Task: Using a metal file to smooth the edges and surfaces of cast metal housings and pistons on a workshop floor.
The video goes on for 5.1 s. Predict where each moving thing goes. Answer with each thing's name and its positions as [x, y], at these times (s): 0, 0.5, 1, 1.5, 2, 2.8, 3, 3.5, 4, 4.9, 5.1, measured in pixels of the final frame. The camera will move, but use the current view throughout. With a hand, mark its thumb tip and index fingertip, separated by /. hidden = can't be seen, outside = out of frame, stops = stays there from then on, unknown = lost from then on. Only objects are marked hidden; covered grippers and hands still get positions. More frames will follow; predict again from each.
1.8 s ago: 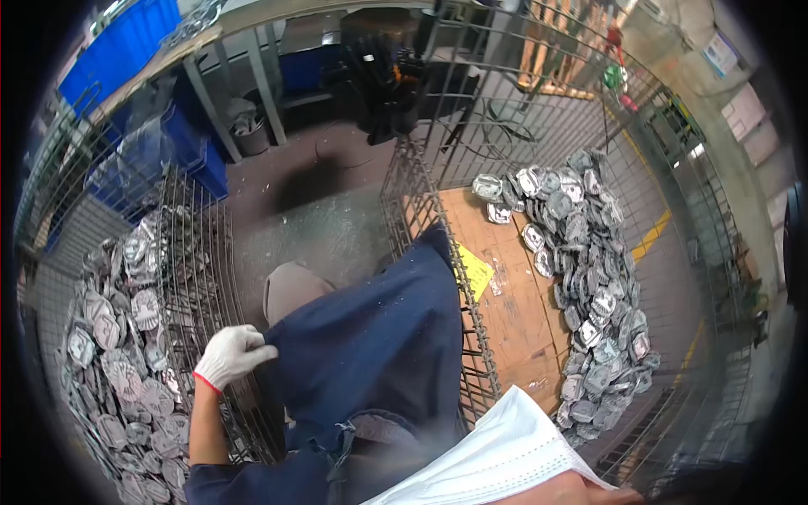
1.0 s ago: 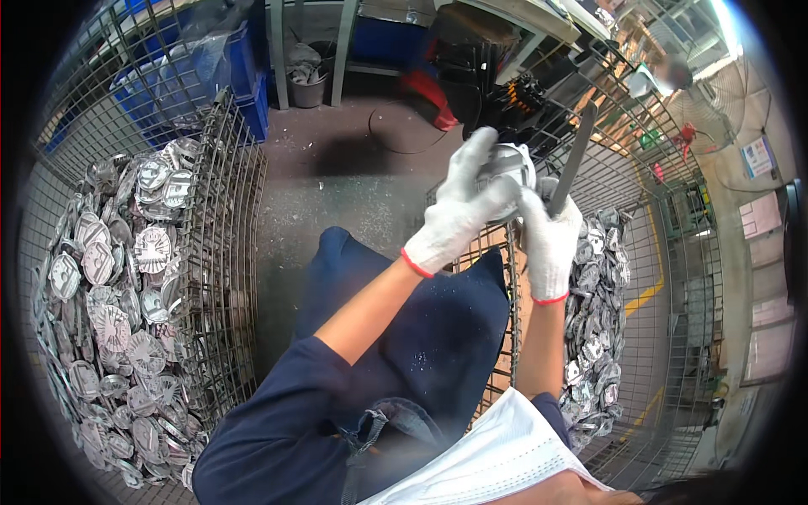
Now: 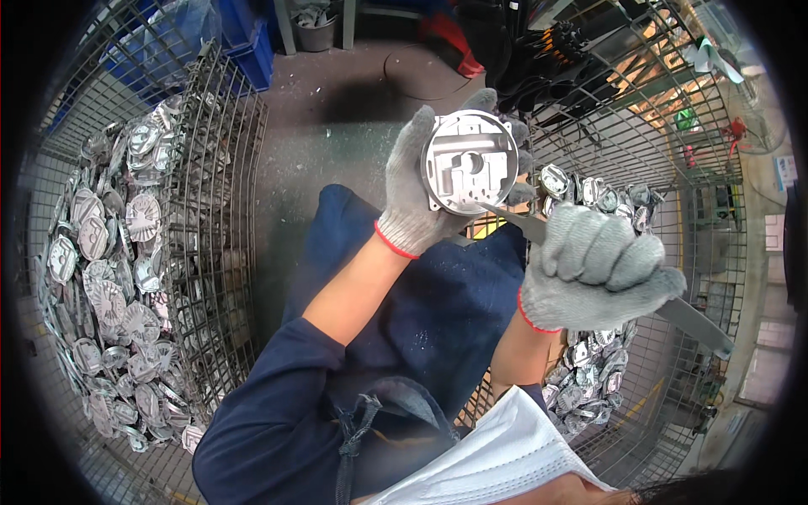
flat metal file: [609, 275] [572, 279] [601, 244] [582, 266] [578, 284] [554, 262] [562, 275] [568, 284] [526, 287] [565, 282] [555, 286]
round cast metal housing: [471, 162] [473, 172] [483, 176] [474, 170] [458, 161] [457, 165] [460, 165] [456, 162] [451, 154] [454, 162] [459, 166]
left hand: [415, 103]/[488, 97] [459, 130]/[498, 125] [455, 127]/[508, 133] [456, 130]/[494, 127] [421, 115]/[488, 106] [453, 136]/[486, 119] [449, 130]/[485, 119] [436, 123]/[485, 124] [433, 121]/[477, 114] [432, 127]/[485, 122] [435, 130]/[483, 113]
right hand: [685, 280]/[613, 290] [609, 261]/[556, 274] [656, 251]/[597, 246] [688, 314]/[621, 303] [689, 352]/[623, 340] [670, 294]/[599, 294] [673, 321]/[586, 318] [670, 346]/[603, 336] [643, 336]/[561, 323] [668, 343]/[594, 335] [659, 357]/[586, 343]

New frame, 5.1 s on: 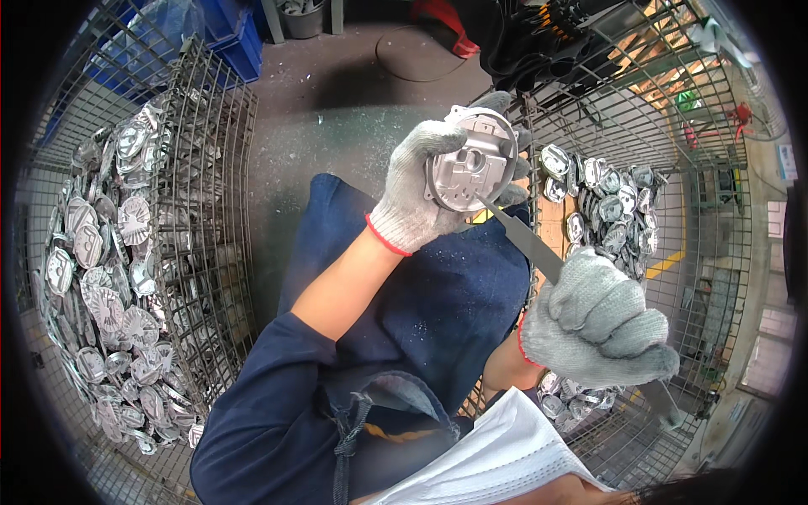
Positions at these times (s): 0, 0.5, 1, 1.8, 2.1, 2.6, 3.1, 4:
flat metal file: [576, 290] [584, 305] [575, 299] [572, 286] [586, 326] [573, 291] [610, 318] [546, 291]
round cast metal housing: [472, 160] [482, 162] [466, 154] [472, 158] [479, 161] [469, 156] [462, 147] [458, 148]
left hand: [447, 123]/[496, 102] [456, 132]/[507, 109] [428, 116]/[490, 92] [454, 132]/[499, 113] [464, 138]/[511, 114] [440, 132]/[495, 104] [442, 121]/[487, 101] [418, 111]/[477, 99]
right hand: [675, 364]/[606, 350] [681, 378]/[613, 368] [670, 389]/[604, 367] [659, 340]/[592, 332] [677, 413]/[607, 395] [674, 362]/[601, 352] [697, 393]/[633, 381] [638, 381]/[569, 355]

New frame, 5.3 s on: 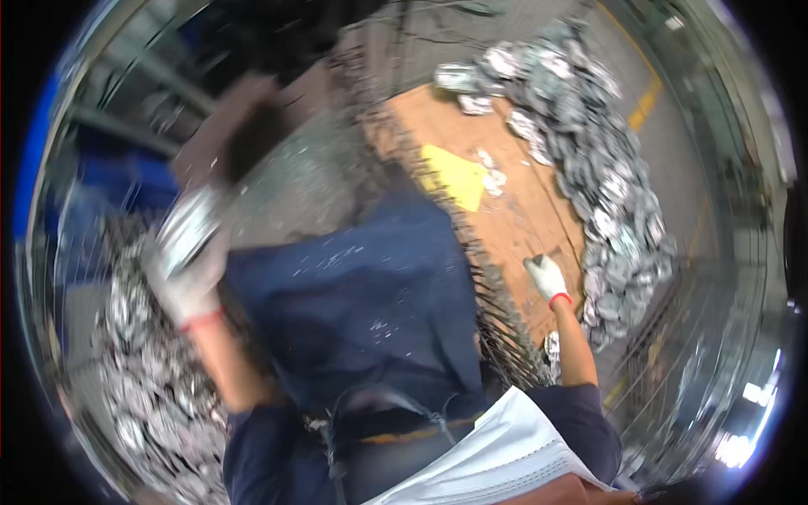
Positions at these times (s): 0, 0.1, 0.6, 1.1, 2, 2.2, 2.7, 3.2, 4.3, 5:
flat metal file: [535, 256] [559, 283] [556, 192] [538, 184] [321, 119] [374, 184] [387, 184] [422, 191] [338, 249] [378, 138]
round cast metal housing: [189, 230] [119, 358] hidden hidden hidden hidden hidden hidden hidden hidden
round cast metal housing: hidden hidden [560, 179] [524, 172] [261, 162] [240, 173] [264, 169] [264, 183] [281, 159] [291, 159]
left hand: [153, 241]/[179, 205] [119, 315]/[131, 294] [107, 339]/[110, 319] [156, 215]/[180, 179] [195, 175]/[260, 99] [173, 171]/[247, 82] [202, 145]/[279, 82] [219, 148]/[270, 113] [238, 132]/[275, 105] [258, 135]/[296, 98]
right hand: [534, 260]/[539, 261] [550, 286]/[556, 291] [552, 188]/[567, 187] [543, 191]/[542, 191] [294, 96]/[293, 114] unknown

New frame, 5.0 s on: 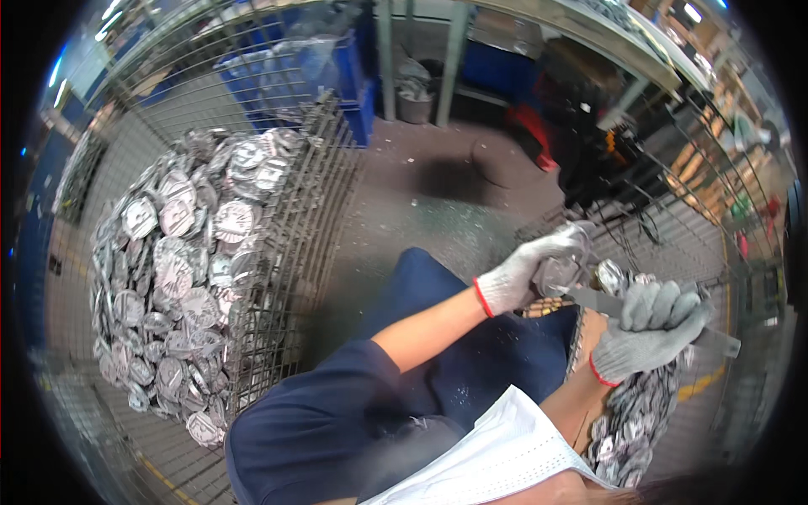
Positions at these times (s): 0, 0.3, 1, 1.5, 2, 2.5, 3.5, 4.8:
flat metal file: [644, 316] [622, 369] [617, 348] [656, 336] [642, 353] [626, 371] [611, 370] [595, 363]
round cast metal housing: [562, 263] [561, 256] [552, 252] [542, 245] [550, 258] [564, 262] [560, 261] [555, 254]
left hand: [569, 235]/[590, 234] [558, 232]/[589, 221] [530, 213]/[565, 221] [545, 221]/[556, 204] [546, 218]/[573, 231] [551, 220]/[596, 233] [551, 225]/[589, 228] [548, 228]/[585, 223]
right hand: [708, 307]/[673, 331] [674, 422]/[629, 405] [649, 364]/[609, 358] [666, 319]/[650, 318] [606, 367]/[622, 343] [682, 426]/[638, 411] [669, 415]/[623, 404] [657, 414]/[606, 384]

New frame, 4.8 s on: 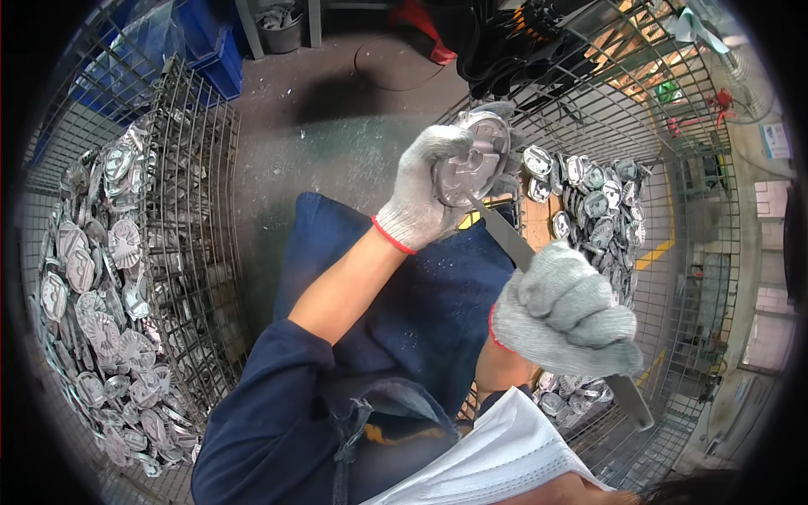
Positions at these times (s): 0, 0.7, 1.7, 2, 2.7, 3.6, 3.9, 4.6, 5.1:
flat metal file: [561, 303] [573, 281] [590, 295] [583, 283] [604, 325] [554, 281] [585, 294] [546, 283] [514, 202]
round cast metal housing: [472, 159] [465, 153] [462, 151] [464, 153] [451, 141] [454, 142] [473, 159] [132, 158] hidden
left hand: [456, 128]/[506, 114] [432, 107]/[498, 100] [420, 106]/[500, 100] [424, 106]/[501, 96] [403, 93]/[484, 85] [410, 102]/[484, 90] [440, 116]/[500, 108] [109, 155]/[156, 111] [44, 258]/[57, 215]
right hand: [651, 359]/[582, 334] [674, 354]/[608, 336] [692, 369]/[626, 359] [682, 349]/[618, 338] [678, 425]/[627, 408] [637, 368]/[574, 347] [657, 353]/[603, 348] [552, 251]/[543, 265] [526, 169]/[521, 178]

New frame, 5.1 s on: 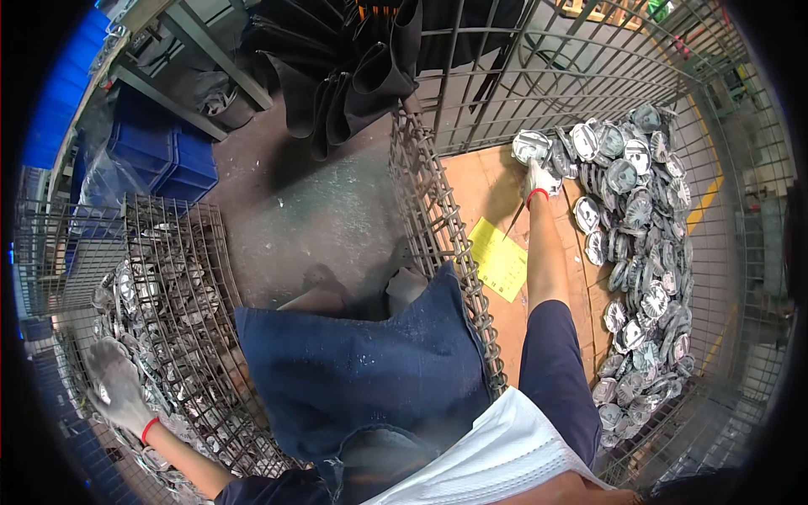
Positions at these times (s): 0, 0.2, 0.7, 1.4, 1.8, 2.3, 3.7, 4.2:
flat metal file: [526, 199] [528, 200] [561, 262] [362, 468] [352, 465] [282, 475] outside [358, 473]
round cast metal housing: [530, 146] [527, 157] [467, 192] [261, 243] [251, 246] [256, 250] [261, 250] [269, 254]
left hand: [86, 392]/[87, 357] [96, 309]/[111, 265] [330, 199]/[426, 198] [172, 229]/[210, 168] [174, 231]/[206, 175] [194, 229]/[225, 179] [178, 241]/[217, 171] [191, 237]/[231, 172]
right hand: [528, 158]/[528, 168] [534, 169]/[530, 178] [560, 200]/[550, 215] unknown

